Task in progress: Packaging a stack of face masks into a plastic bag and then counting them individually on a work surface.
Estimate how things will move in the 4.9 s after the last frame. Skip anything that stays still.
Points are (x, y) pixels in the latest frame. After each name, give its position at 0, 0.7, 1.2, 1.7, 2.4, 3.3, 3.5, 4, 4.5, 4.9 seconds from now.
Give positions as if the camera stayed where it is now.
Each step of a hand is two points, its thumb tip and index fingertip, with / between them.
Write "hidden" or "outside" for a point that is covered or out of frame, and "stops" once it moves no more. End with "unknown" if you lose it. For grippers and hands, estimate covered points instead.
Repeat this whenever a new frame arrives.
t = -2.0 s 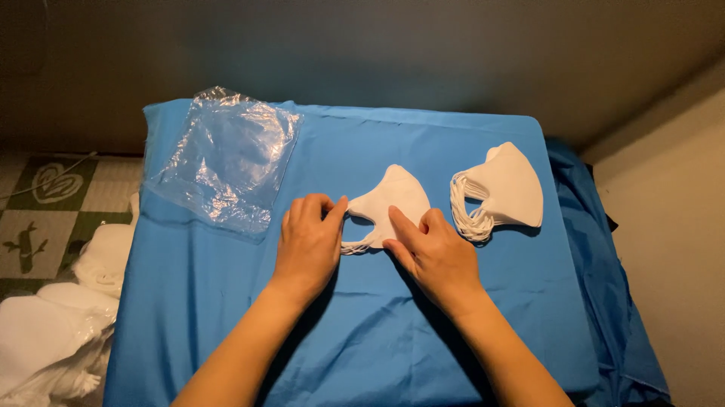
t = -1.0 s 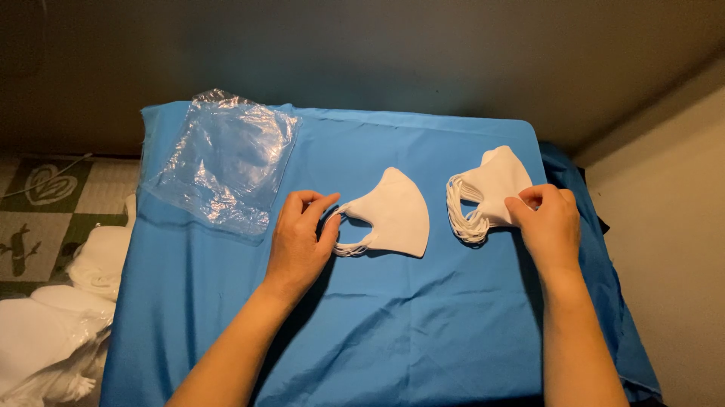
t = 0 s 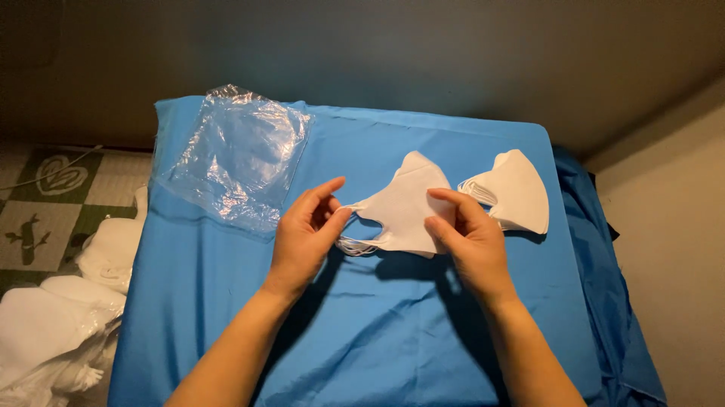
white face mask: (518, 191) (518, 191) (515, 189) (518, 185) (524, 183) (406, 210) stops
left hand: (350, 213)/(343, 180) (346, 225)/(349, 202) (345, 217)/(346, 196) (345, 218)/(347, 196) (350, 217)/(353, 195) (345, 215)/(350, 199) (346, 218)/(346, 197) stops
right hand: (433, 221)/(436, 192) (424, 226)/(430, 203) (520, 205)/(547, 197) (524, 206)/(542, 191) (552, 190)/(551, 186) (431, 217)/(428, 199) (427, 217)/(422, 206) (485, 205)/(492, 181) (527, 202)/(546, 192) (527, 202)/(546, 190)

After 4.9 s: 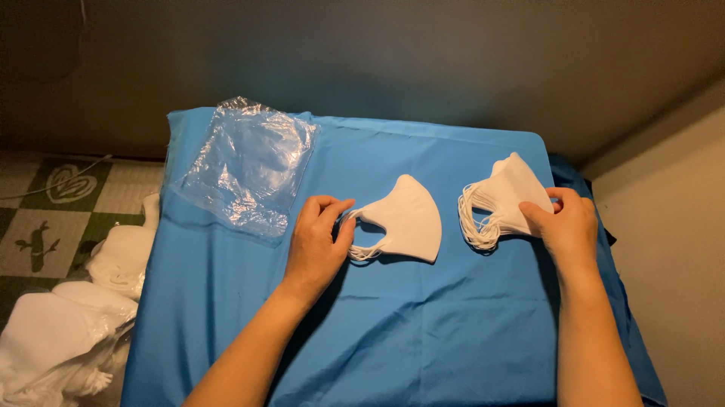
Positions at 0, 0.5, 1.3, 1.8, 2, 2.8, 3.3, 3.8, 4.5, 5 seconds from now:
white face mask: (517, 192) (474, 194) (408, 217) (406, 219) (406, 216) (406, 216) (406, 216) (406, 216) hidden hidden
white face mask: hidden (513, 191) (513, 191) (513, 191) (513, 191) (510, 195) (514, 194) (449, 225) (413, 221) (411, 217)
left hand: (348, 220)/(350, 200) (370, 230)/(351, 179) (351, 219)/(354, 199) (355, 230)/(352, 208) (359, 228)/(353, 205) (354, 226)/(352, 205) (353, 225)/(352, 202) (388, 254)/(364, 180) (351, 219)/(356, 198) (353, 227)/(355, 204)
right hand: (526, 207)/(543, 195) (517, 207)/(504, 202) (438, 231)/(433, 213) (447, 227)/(441, 210) (511, 207)/(518, 190) (512, 211)/(530, 212) (530, 211)/(539, 210) (457, 239)/(474, 232) (435, 228)/(431, 210) (431, 220)/(431, 202)

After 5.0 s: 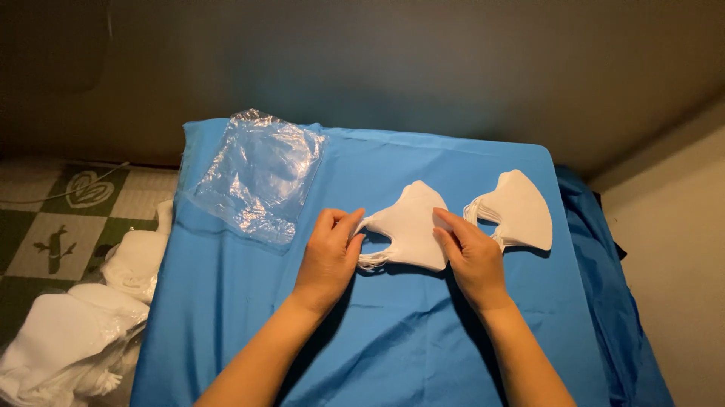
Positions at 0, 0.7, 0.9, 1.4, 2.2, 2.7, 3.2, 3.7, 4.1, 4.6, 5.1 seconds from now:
white face mask: (521, 211) (521, 211) (521, 211) (515, 205) (515, 205) (413, 234) (414, 233) (410, 230) stops
left hand: (359, 235)/(360, 212) (364, 235)/(362, 214) (363, 236)/(361, 211) (361, 235)/(361, 211) (363, 234)/(360, 207) (388, 253)/(379, 208) (370, 234)/(372, 213) (358, 230)/(363, 211) (361, 228)/(360, 207) (358, 236)/(360, 217) (361, 229)/(356, 209)
right hand: (436, 229)/(435, 211) (472, 223)/(472, 197) (522, 221)/(551, 197) (524, 224)/(548, 210) (535, 221)/(540, 220) (431, 261)/(450, 221) (448, 240)/(446, 224) (440, 240)/(436, 225) (439, 236)/(434, 222) (437, 242)/(428, 228) (527, 226)/(548, 211)

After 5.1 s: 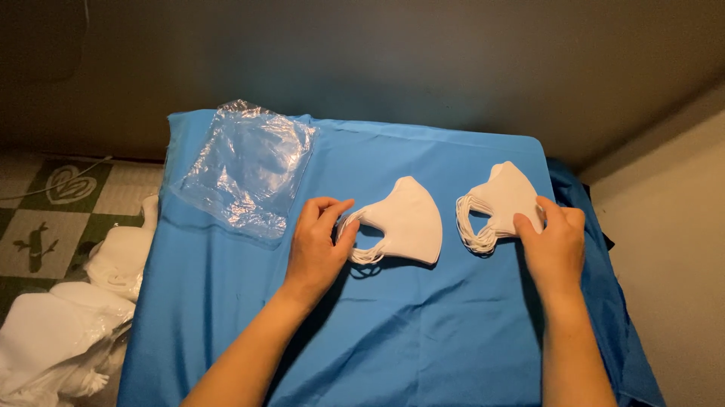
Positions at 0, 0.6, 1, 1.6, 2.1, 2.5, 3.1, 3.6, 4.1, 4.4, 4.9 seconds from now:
white face mask: (510, 199) (509, 199) (513, 195) (517, 193) (512, 197) (445, 214) (405, 219) (406, 218) (411, 221) stops
left hand: (355, 223)/(350, 203) (351, 224)/(351, 203) (351, 224)/(351, 203) (352, 225)/(351, 203) (350, 224)/(351, 201) (384, 246)/(359, 182) (356, 228)/(356, 202) (350, 234)/(357, 210) (359, 231)/(356, 204) stops
right hand: (519, 218)/(541, 203) (512, 218)/(538, 212) (517, 218)/(540, 210) (517, 217)/(555, 189) (538, 207)/(541, 202) (484, 238)/(470, 223) (430, 233)/(433, 203) (430, 234)/(421, 217) (470, 224)/(467, 204) (519, 216)/(542, 199) (514, 217)/(534, 209)

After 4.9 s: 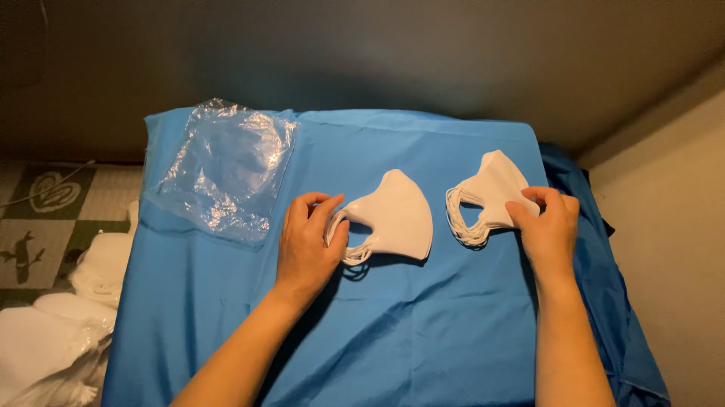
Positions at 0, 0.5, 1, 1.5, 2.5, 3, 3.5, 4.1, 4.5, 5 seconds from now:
white face mask: (500, 189) (500, 190) (516, 181) (411, 216) (394, 214) stops
white face mask: hidden hidden hidden (501, 191) (501, 191) (501, 191) (501, 191) (498, 188) (500, 188) (483, 184)
left hand: (343, 225)/(339, 201) (346, 230)/(342, 205) (346, 228)/(342, 198) (357, 234)/(353, 195) (343, 222)/(340, 199) (334, 232)/(342, 207) (345, 228)/(334, 196) (342, 230)/(335, 198) (342, 230)/(336, 198) (352, 230)/(340, 188)
right hand: (506, 207)/(526, 198) (516, 209)/(528, 204) (547, 199)/(561, 166) (443, 233)/(452, 200) (418, 227)/(417, 206) (419, 230)/(412, 210) (511, 208)/(524, 189) (507, 209)/(517, 201) (508, 208)/(512, 206) (528, 216)/(506, 196)

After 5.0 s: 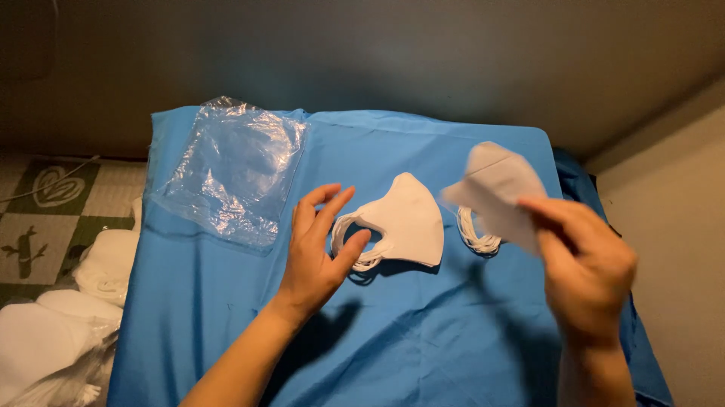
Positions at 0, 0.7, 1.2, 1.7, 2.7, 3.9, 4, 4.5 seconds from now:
white face mask: (503, 194) (410, 216) (405, 219) (408, 221) (408, 221) hidden hidden hidden
white face mask: hidden (515, 199) (515, 199) (515, 199) (513, 192) (411, 216) (410, 214) (403, 217)
left hand: (364, 236)/(351, 192) (349, 227)/(347, 199) (347, 235)/(350, 211) (354, 232)/(347, 205) (353, 232)/(348, 206) (351, 228)/(352, 199) (348, 226)/(348, 197) (346, 241)/(351, 206)
right hand: (546, 227)/(524, 205) (440, 225)/(436, 207) (434, 228)/(423, 216) (521, 213)/(533, 194) (521, 215)/(532, 199) (437, 228)/(436, 207) (436, 228)/(435, 208) (422, 231)/(424, 209)

